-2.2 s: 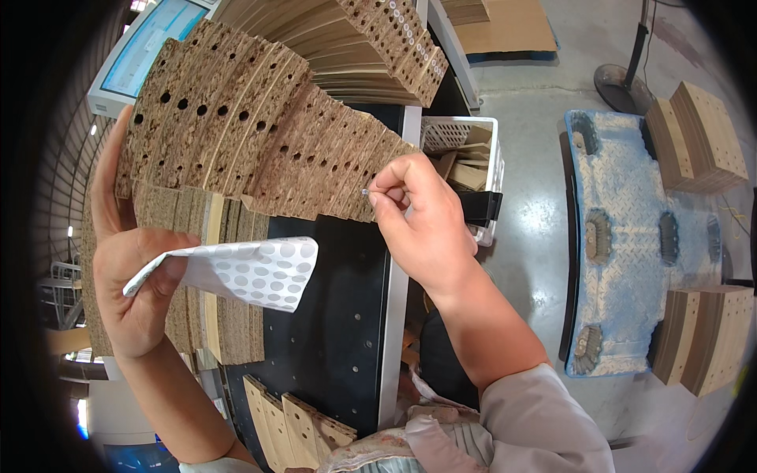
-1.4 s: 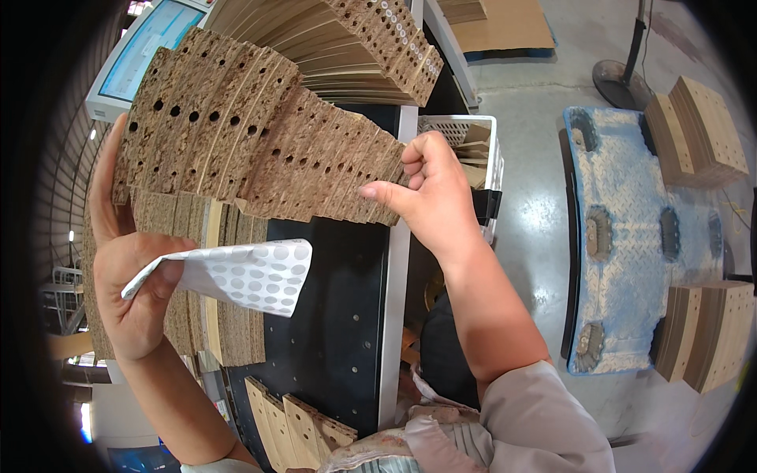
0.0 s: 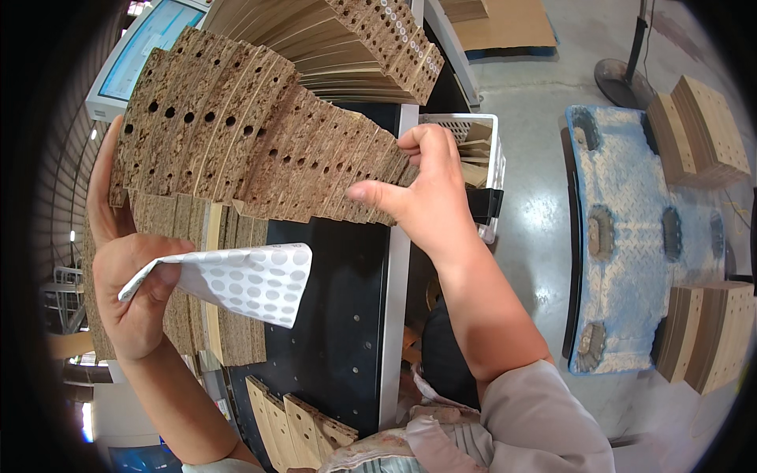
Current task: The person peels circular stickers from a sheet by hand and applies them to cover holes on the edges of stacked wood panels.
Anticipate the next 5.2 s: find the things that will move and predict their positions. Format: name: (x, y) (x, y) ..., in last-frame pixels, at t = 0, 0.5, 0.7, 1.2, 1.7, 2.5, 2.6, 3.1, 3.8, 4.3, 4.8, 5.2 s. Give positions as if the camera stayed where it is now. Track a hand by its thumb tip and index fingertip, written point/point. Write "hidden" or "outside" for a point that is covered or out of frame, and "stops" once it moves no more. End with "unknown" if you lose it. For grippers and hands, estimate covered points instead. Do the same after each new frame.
white sticker sheet: (240, 278) (243, 281) (245, 287) (240, 289) (241, 281) (239, 288) (241, 286) (248, 286) (243, 274) (241, 289) (211, 314) (320, 455)
left hand: (168, 269)/(178, 263) (173, 274)/(174, 245) (170, 276)/(175, 248) (170, 268)/(174, 257) (174, 274)/(180, 243) (172, 267)/(179, 243) (170, 264)/(178, 258) (176, 265)/(181, 250) (171, 259)/(178, 234) (168, 267)/(178, 244) (159, 291)/(164, 284) (289, 440)/(303, 429)
right hand: (362, 186)/(411, 148) (361, 203)/(406, 171) (363, 200)/(406, 171) (360, 238)/(367, 187) (373, 254)/(367, 193) (399, 241)/(363, 196) (407, 237)/(366, 195) (403, 243)/(368, 194) (410, 248)/(367, 202) (391, 248)/(358, 192) (414, 308)/(419, 257) (328, 447)/(298, 421)

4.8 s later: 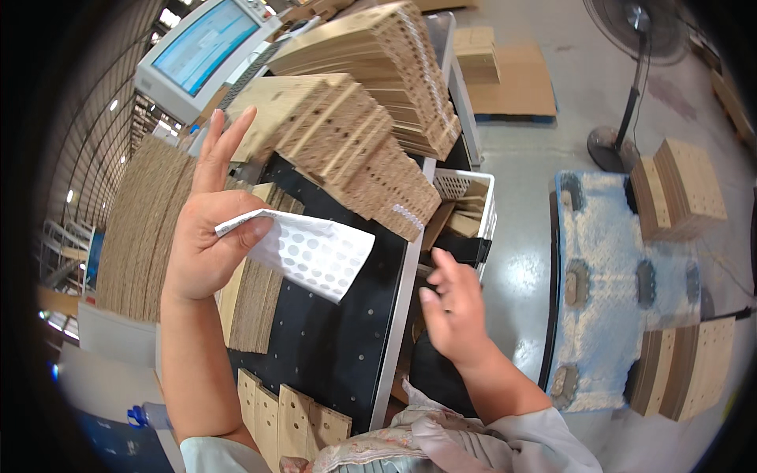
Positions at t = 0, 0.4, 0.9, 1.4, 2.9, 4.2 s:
white sticker sheet: (307, 251) (340, 400) (322, 418) (325, 421) (319, 412) (326, 379)
bunch of round stickers: hidden hidden (298, 400) (307, 404) hidden (369, 350)
left hand: (272, 224)/(273, 222) (316, 383)/(329, 375) (293, 414)/(320, 402) (297, 416)/(321, 401) (319, 397)/(329, 391) (306, 384)/(312, 378)
right hand: (429, 292)/(440, 252) (351, 390)/(338, 355) (346, 406)/(329, 399) (351, 411)/(338, 406) (312, 404)/(295, 402) (375, 341)/(365, 332)

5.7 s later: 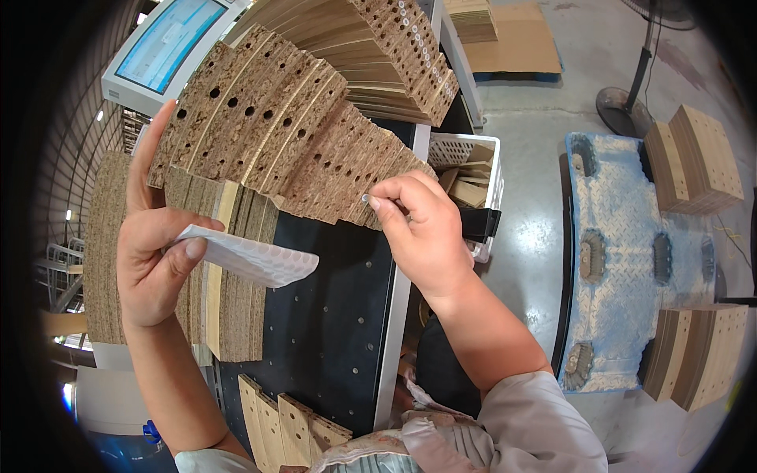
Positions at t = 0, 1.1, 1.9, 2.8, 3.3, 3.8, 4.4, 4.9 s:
bunch of round stickers: (367, 197) hidden (380, 192) (366, 192) (359, 191) (366, 204) (346, 199) (347, 196)
right hand: (376, 201)/(382, 198) (372, 200)/(374, 192) (377, 199)/(396, 178) (365, 206)/(355, 199) (363, 193)/(408, 161) (383, 204)/(406, 171) (365, 210)/(369, 197) (352, 215)/(338, 210)

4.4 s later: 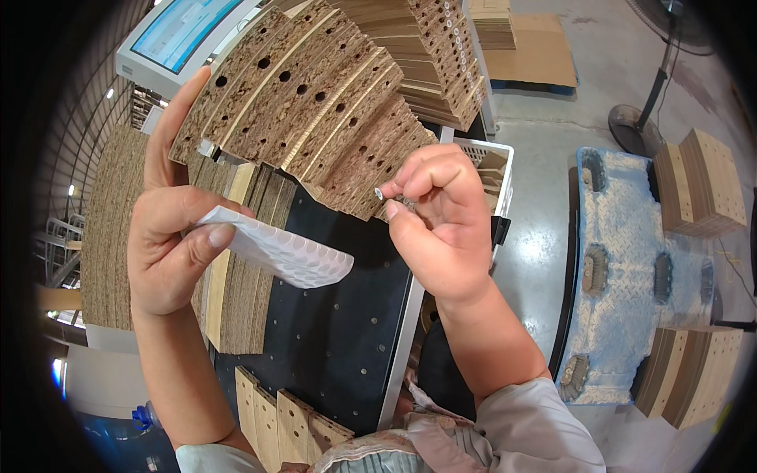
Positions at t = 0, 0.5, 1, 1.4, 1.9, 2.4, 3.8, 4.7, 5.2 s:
white sticker sheet: (284, 252) (285, 251) (284, 253) (278, 250) (280, 252) (284, 256) (272, 467) (257, 466) (259, 464)
left hand: (230, 233)/(231, 218) (223, 238)/(225, 218) (231, 236)/(237, 213) (238, 240)/(252, 211) (237, 240)/(249, 214) (238, 234)/(243, 209) outside outside outside
right hand: (399, 208)/(409, 195) (387, 211)/(378, 205) (369, 218)/(361, 203) (398, 191)/(433, 152) (382, 192)/(449, 121) (386, 198)/(445, 107) outside/(289, 455) outside outside

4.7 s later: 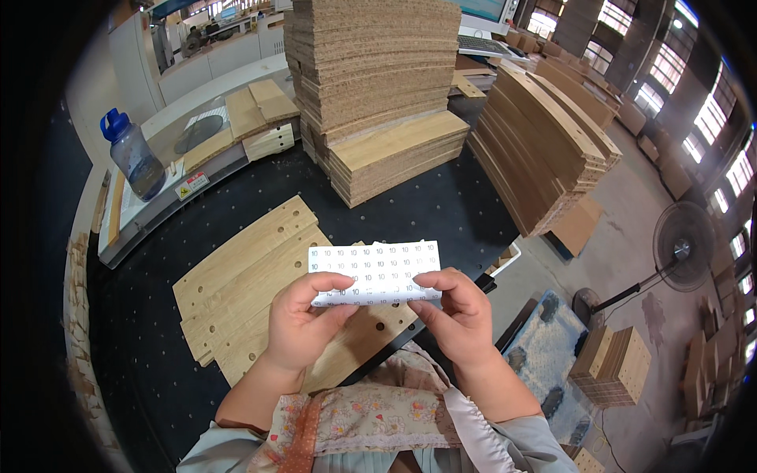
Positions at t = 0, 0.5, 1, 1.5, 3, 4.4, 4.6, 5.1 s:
white sticker sheet: (374, 272) (384, 270) (380, 308) (376, 322) (381, 331) (384, 315) stops
left hand: (352, 310)/(351, 283) (354, 304)/(345, 288) (358, 314)/(344, 306) (343, 299)/(336, 300) (355, 287)/(359, 295) (367, 293)/(371, 287) stops
right hand: (413, 307)/(415, 282) (420, 306)/(423, 292) (420, 311)/(428, 304) (418, 306)/(426, 304) (411, 302)/(410, 303) (421, 293)/(424, 267) (421, 293)/(420, 268) (421, 295)/(415, 275)

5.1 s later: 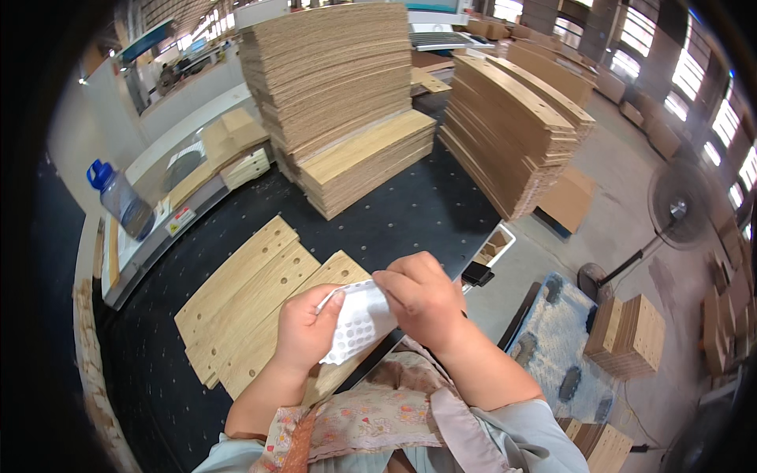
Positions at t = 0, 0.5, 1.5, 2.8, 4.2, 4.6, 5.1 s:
white sticker sheet: (357, 318) (358, 319) (390, 310) (392, 311) (513, 176) stops
bunch of round stickers: hidden hidden (439, 256) hidden (526, 180) (522, 179) (531, 184)
left hand: (338, 296)/(343, 295) (334, 293)/(340, 294) (370, 289)/(374, 289) (375, 290)/(376, 289) (509, 150)/(515, 152) stops
right hand: (391, 294)/(380, 276) (389, 289)/(382, 282) (443, 276)/(444, 254) (444, 288)/(431, 273) (528, 184)/(529, 183) (523, 184)/(527, 183) (527, 187)/(535, 185)

